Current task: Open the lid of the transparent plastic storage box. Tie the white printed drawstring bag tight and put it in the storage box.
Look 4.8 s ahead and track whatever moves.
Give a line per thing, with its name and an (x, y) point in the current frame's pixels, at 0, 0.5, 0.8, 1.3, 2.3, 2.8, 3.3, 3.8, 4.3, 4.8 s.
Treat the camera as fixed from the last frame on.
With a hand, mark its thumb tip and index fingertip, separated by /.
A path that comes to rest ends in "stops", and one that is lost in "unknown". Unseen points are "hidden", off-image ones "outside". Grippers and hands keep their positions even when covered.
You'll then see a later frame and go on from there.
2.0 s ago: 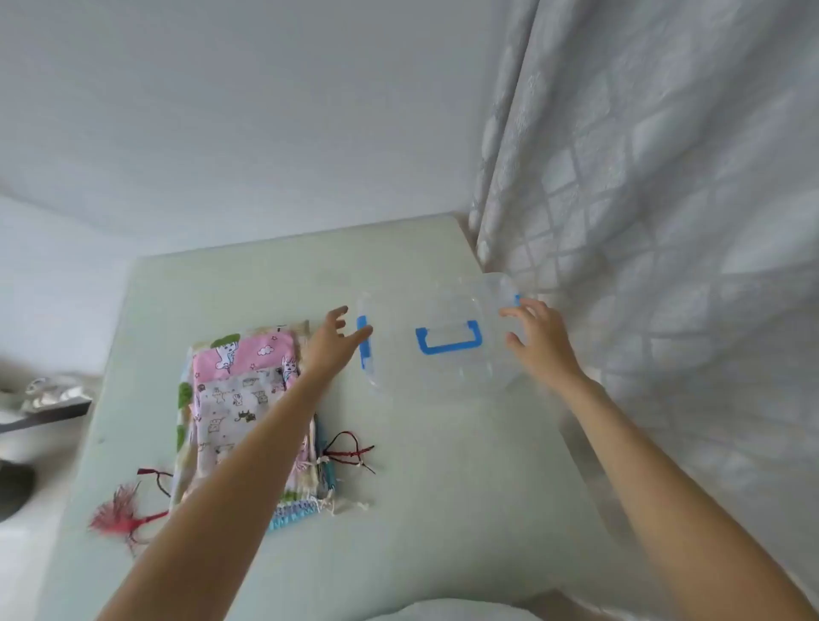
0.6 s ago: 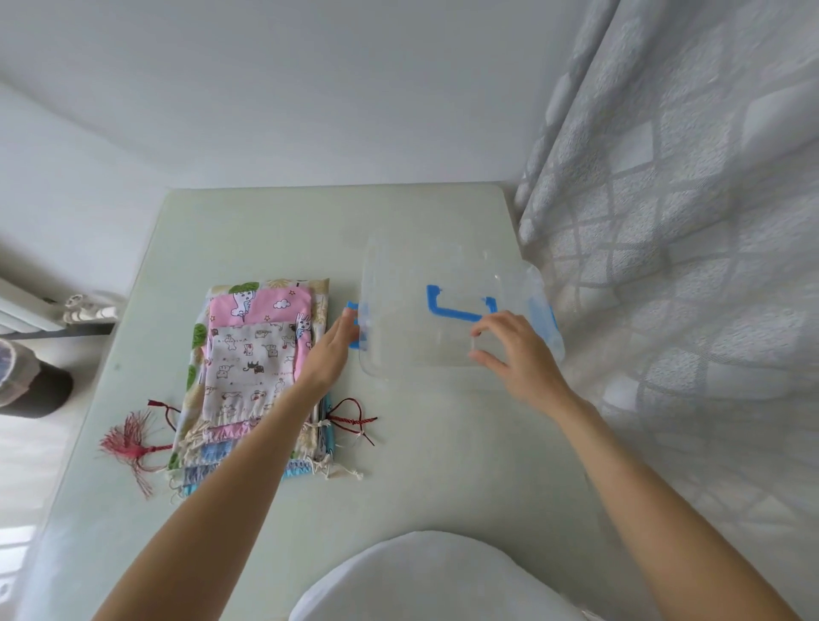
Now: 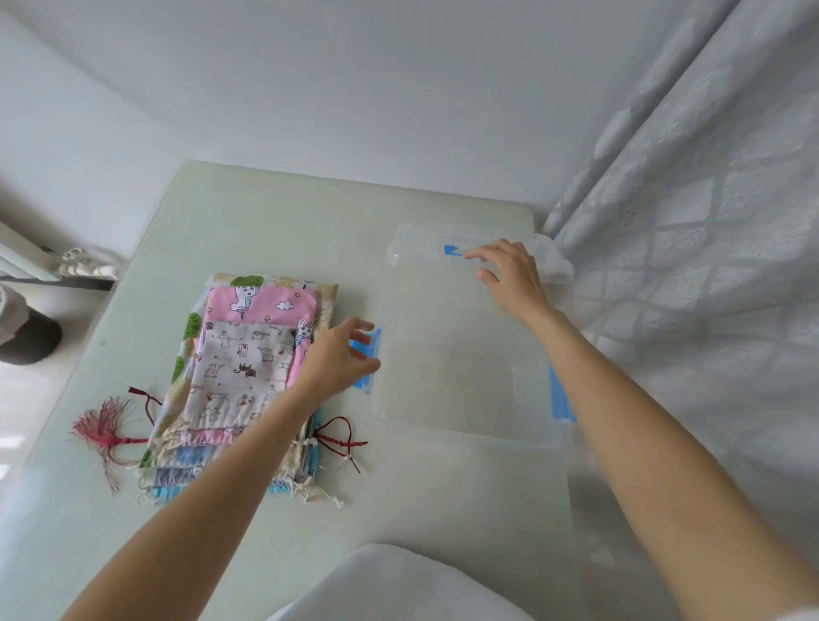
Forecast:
transparent box lid with blue handle: (476, 252) (454, 287) (460, 295) stops
white printed drawstring bag: (242, 370) (242, 370) (242, 370) (236, 376) (231, 373) (223, 430) (226, 450) (207, 462) (213, 472) (235, 462)
left hand: (377, 359)/(372, 326) (381, 369)/(378, 324) (367, 362)/(361, 333) (198, 436)/(193, 401) (149, 413)/(151, 403) (134, 445)/(144, 421) (143, 484)/(160, 462) (162, 484)/(169, 470) (199, 491)/(195, 467) (203, 494)/(204, 471)
right hand: (485, 272)/(467, 257) (460, 332)/(453, 313) (435, 360)/(431, 333) (261, 429)/(273, 408) (275, 412)/(279, 409) (271, 450)/(263, 464) (261, 478)/(261, 482) (204, 477)/(208, 474) (188, 491)/(196, 485) (220, 472)/(215, 476)

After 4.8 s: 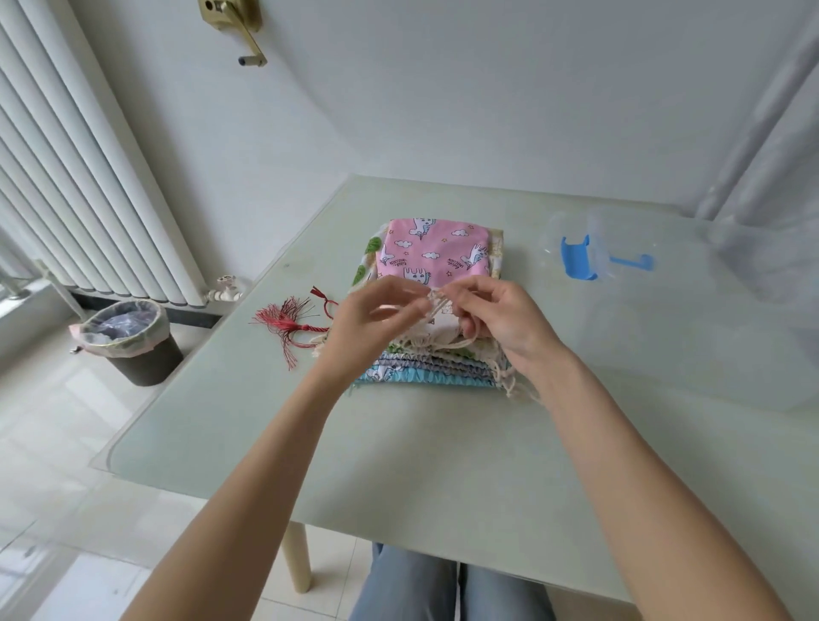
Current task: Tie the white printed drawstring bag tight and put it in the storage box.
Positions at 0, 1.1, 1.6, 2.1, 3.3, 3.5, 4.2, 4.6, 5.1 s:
white printed drawstring bag: (435, 325) (425, 313) (424, 317) (421, 321) (420, 330) (427, 331) (421, 315) (413, 323) (401, 333)
left hand: (429, 308)/(428, 290) (357, 298)/(363, 311) (355, 319)/(353, 327) (381, 322)/(381, 335) (406, 308)/(399, 298) (425, 327)/(411, 309) (389, 330)/(388, 326) (388, 352)/(378, 360) (394, 382)/(403, 375)
right hand: (445, 292)/(440, 294) (491, 327)/(493, 328) (512, 342)/(507, 358) (467, 317)/(471, 340) (429, 306)/(425, 307) (431, 298)/(425, 298) (449, 330)/(450, 338) (454, 320)/(458, 347) (440, 323)/(429, 328)

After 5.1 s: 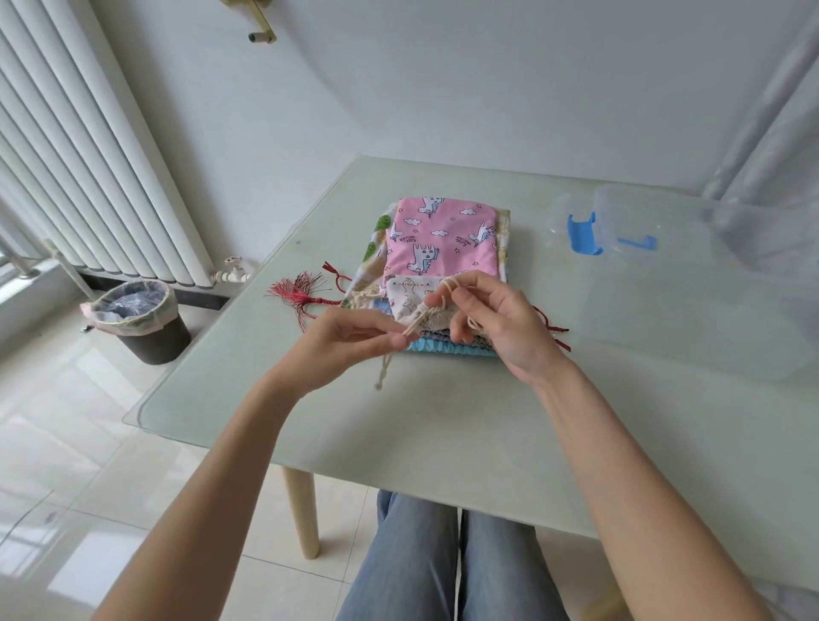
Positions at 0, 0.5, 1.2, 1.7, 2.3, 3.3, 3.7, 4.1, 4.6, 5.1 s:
white printed drawstring bag: (416, 298) (422, 308) (428, 305) (430, 313) (433, 309) (449, 297) (450, 302) (452, 315) (439, 327) (446, 324)
left hand: (410, 342)/(417, 337) (416, 299)/(420, 291) (413, 310)/(417, 306) (425, 306)/(425, 284) (445, 314)/(457, 287) (442, 333)/(428, 304) (438, 322)/(435, 298) (442, 318)/(443, 301) (437, 304)/(435, 299) (447, 314)/(454, 313)
right hand: (452, 291)/(442, 295) (441, 293)/(431, 287) (434, 306)/(435, 302) (436, 301)/(439, 297) (435, 309)/(439, 307) (443, 310)/(444, 312) (451, 304)/(444, 303) (451, 314)/(457, 306) (454, 285)/(451, 290) (464, 301)/(471, 305)

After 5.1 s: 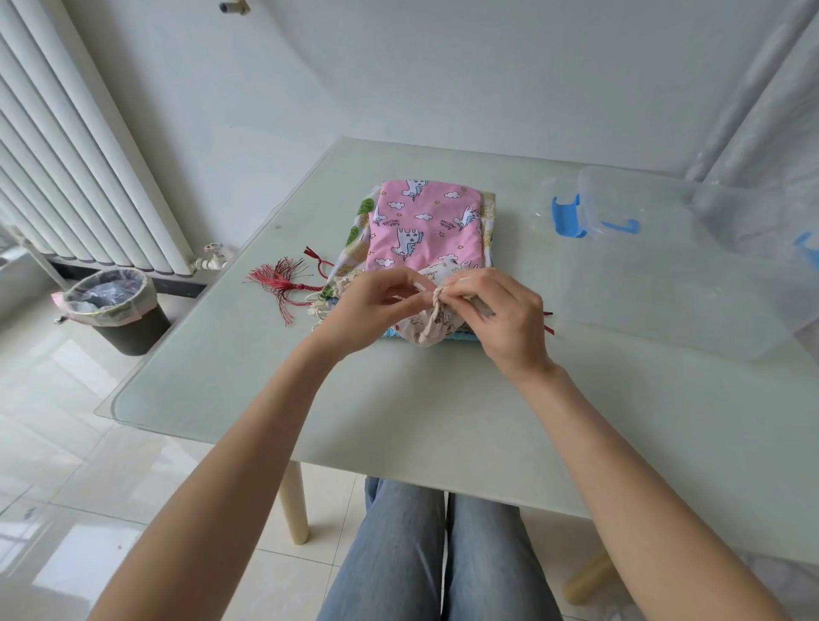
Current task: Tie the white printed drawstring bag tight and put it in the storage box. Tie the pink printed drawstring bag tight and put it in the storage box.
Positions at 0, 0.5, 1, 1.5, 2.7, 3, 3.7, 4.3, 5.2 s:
white printed drawstring bag: (430, 309) (435, 304) (429, 304) (429, 305) (441, 315) (528, 231) (644, 294) stops
left hand: (431, 299)/(438, 297) (428, 290)/(427, 292) (400, 305)/(402, 309) (420, 311)/(415, 322) (417, 303)/(420, 258) (506, 228)/(499, 183) (678, 206)/(636, 189) (425, 270)/(435, 237) (354, 237)/(369, 241)
right hand: (447, 284)/(454, 288) (447, 298)/(458, 294) (443, 310)/(457, 309) (451, 310)/(460, 309) (455, 365)/(472, 316) (571, 253)/(624, 192) (727, 242)/(726, 208) (510, 274)/(502, 273) (490, 243)/(483, 255)

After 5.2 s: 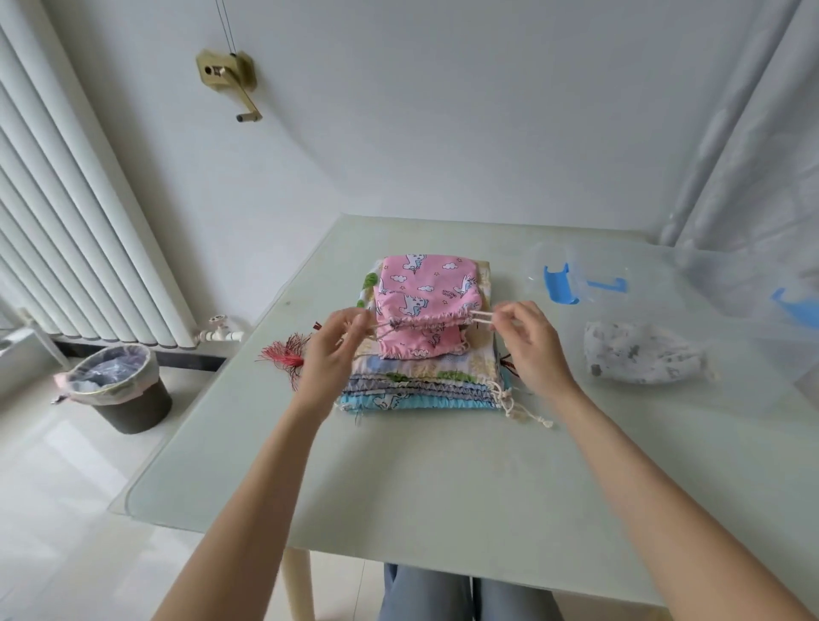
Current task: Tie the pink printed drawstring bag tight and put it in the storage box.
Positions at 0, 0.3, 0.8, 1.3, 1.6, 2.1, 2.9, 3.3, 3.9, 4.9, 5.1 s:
pink printed drawstring bag: (426, 300) (427, 306) (427, 313) (432, 323) (428, 321) (429, 311) (435, 311) (435, 312) (429, 314) (429, 330) (430, 329)
left hand: (365, 318)/(379, 320) (374, 287)/(382, 316) (341, 299)/(341, 327) (391, 340)/(380, 362) (396, 342)/(405, 343) (404, 310)/(417, 304) (448, 331)/(448, 331) (456, 343)/(462, 336) (449, 355)/(455, 354) (390, 359)/(395, 383) (375, 365)/(365, 387)
right hand: (492, 316)/(486, 327) (496, 276)/(491, 306) (518, 308)/(526, 337) (506, 333)/(527, 359) (447, 332)/(435, 323) (425, 326)/(418, 334) (464, 327)/(474, 353) (478, 335)/(467, 337) (454, 341)/(450, 328) (516, 387)/(517, 388) (556, 374)/(541, 356)

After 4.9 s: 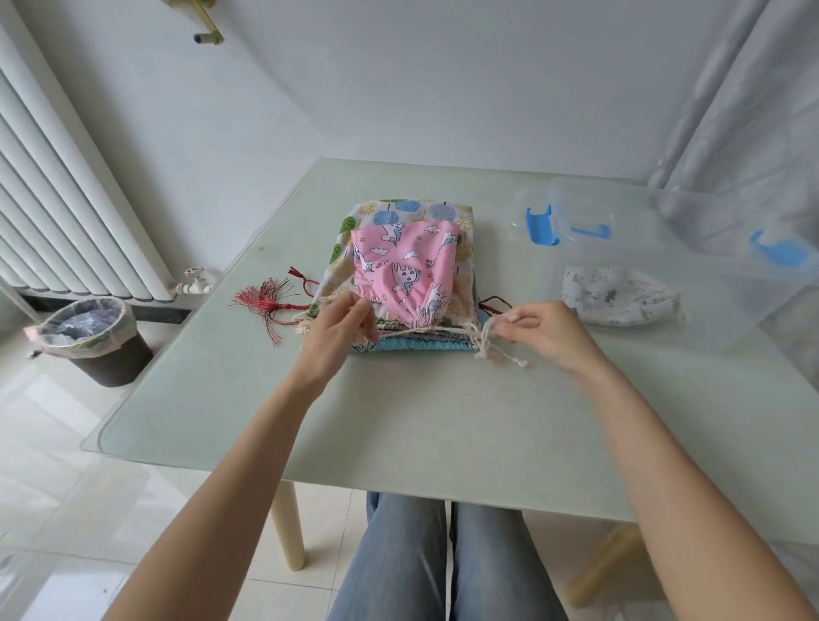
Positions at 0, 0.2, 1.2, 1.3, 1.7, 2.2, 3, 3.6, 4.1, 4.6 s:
pink printed drawstring bag: (406, 270) (407, 269) (406, 275) (407, 275) (403, 271) (392, 264) (408, 248) stops
left hand: (365, 299)/(371, 324) (350, 305)/(341, 329) (392, 331)/(391, 339) (388, 333)/(389, 338) (383, 338)/(387, 342) (381, 375)/(389, 366) (419, 300)/(429, 270) (413, 292)/(407, 288) (418, 282)/(411, 265) (420, 299)/(423, 279)
right hand: (493, 328)/(494, 328) (532, 313)/(518, 296) (479, 364)/(483, 361) (503, 368)/(504, 344) (447, 359)/(449, 357) (430, 268)/(414, 274) (411, 280)/(398, 282) (412, 281)/(424, 314) (425, 278)/(420, 282) (432, 283)/(428, 290)

